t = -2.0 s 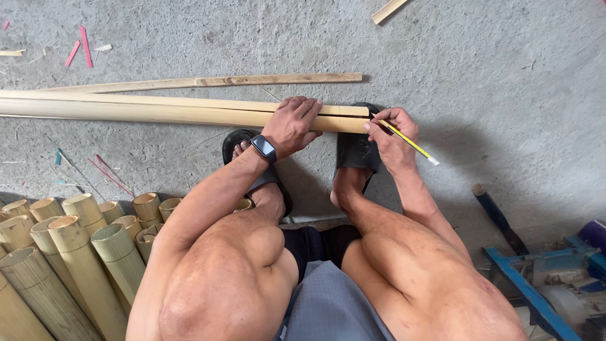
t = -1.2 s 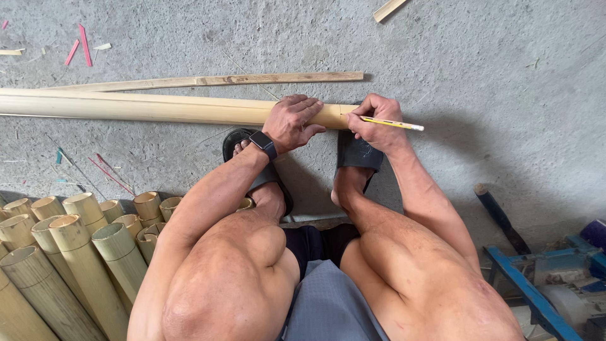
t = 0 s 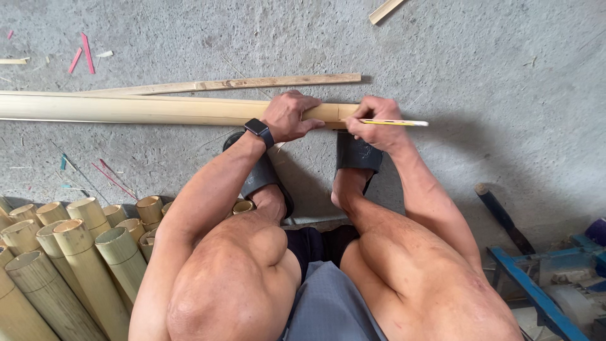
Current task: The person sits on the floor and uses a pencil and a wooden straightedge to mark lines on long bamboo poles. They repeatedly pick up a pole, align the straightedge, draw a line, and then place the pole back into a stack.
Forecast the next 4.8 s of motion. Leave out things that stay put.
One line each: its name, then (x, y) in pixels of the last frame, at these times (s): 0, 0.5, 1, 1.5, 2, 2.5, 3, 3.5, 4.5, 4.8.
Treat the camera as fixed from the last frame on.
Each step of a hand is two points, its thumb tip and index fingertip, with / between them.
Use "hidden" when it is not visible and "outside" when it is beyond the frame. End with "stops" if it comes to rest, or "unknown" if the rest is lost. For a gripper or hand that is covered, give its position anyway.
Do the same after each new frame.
yellow pencil: (385, 122) (401, 136) (399, 136) (382, 118) (379, 119) (378, 118) (373, 126) (405, 128) (382, 147) (388, 141)
pale split bamboo pole: (185, 111) (188, 105) (188, 107) (185, 105) (185, 106) (185, 104) (187, 101) (150, 93) outside outside
left hand: (321, 123)/(319, 101) (324, 122)/(323, 98) (309, 128)/(319, 97) (310, 129)/(320, 98) (309, 128)/(321, 97) (309, 126)/(319, 98) (310, 126)/(319, 105) (307, 103)/(309, 90) (106, 280)/(71, 280) (116, 284)/(73, 280)
right hand: (351, 120)/(357, 123) (367, 114)/(373, 113) (370, 112)/(377, 107) (346, 112)/(351, 114) (344, 113)/(351, 116) (344, 122)/(351, 122) (342, 128)/(346, 126) (376, 99)/(377, 103) (343, 133)/(346, 131) (349, 131)/(351, 132)

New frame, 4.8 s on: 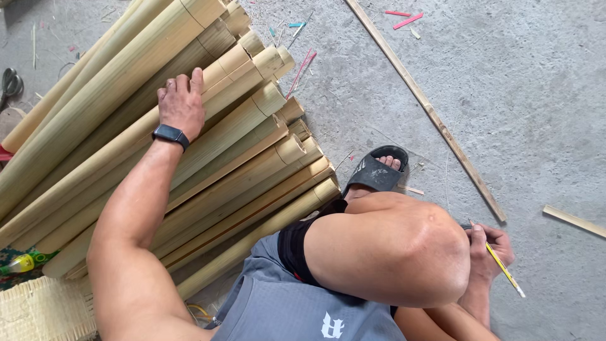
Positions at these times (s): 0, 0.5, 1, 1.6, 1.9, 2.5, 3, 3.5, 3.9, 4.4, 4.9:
yellow pencil: (498, 260) (500, 248) (495, 265) (501, 275) (567, 258) (539, 265) (465, 175) (555, 246) (501, 235) (538, 293) (534, 270)
pale split bamboo pole: (123, 147) (170, 87) hidden hidden hidden hidden hidden hidden hidden hidden hidden
greenish-yellow bamboo pole: hidden outside outside outside (578, 187) (509, 232) (451, 213) (463, 208) (449, 205) (452, 201) (465, 209)
wooden straightedge: (415, 91) (415, 91) (415, 91) (415, 91) (415, 91) (415, 91) (389, 62) (464, 131) (472, 187) (474, 216) (477, 203)
left hand: (203, 106)/(199, 68) (268, 73)/(268, 36) (603, 175)/outside (583, 192)/(566, 183) (467, 178)/(465, 156) (390, 146)/(421, 132) (381, 131)/(414, 120) (390, 116)/(425, 97) (385, 50)/(365, 40) (390, 46)/(377, 37) (393, 34)/(383, 32)
right hand: (478, 226)/(477, 228) (509, 225)/(491, 220) (504, 262)/(502, 256) (502, 269)/(497, 264) (562, 240)/(551, 228) (534, 251)/(501, 247) (452, 188)/(470, 187) (548, 264)/(554, 251) (503, 260)/(503, 242) (522, 293)/(538, 288) (520, 267)/(534, 265)

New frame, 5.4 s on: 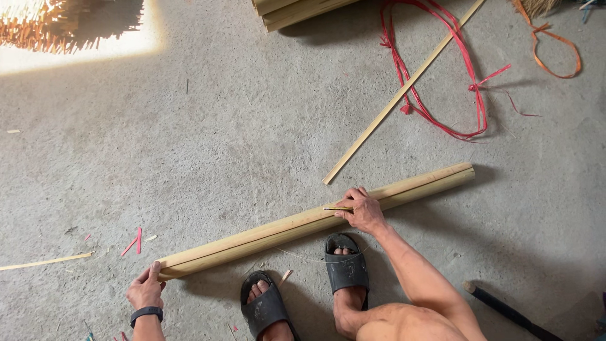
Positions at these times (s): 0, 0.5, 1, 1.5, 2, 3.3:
yellow pencil: (338, 208) (337, 205) (332, 207) (328, 202) (370, 190) (342, 216)
greenish-yellow bamboo pole: (316, 226) (317, 223) (307, 225) (304, 219) (190, 248) (193, 259)
wooden straightedge: (315, 214) (316, 210) (307, 211) (305, 209) (188, 246) (189, 272)
left hand: (157, 258)/(154, 264) (168, 252)/(145, 260) (233, 224)/(221, 211) (309, 226)/(307, 206) (184, 259)/(189, 231) (173, 276)/(173, 250)
right hand: (336, 216)/(338, 208) (335, 214)/(337, 206) (330, 216)/(332, 207) (328, 212)/(330, 202) (370, 178)/(349, 195) (320, 222)/(327, 222)

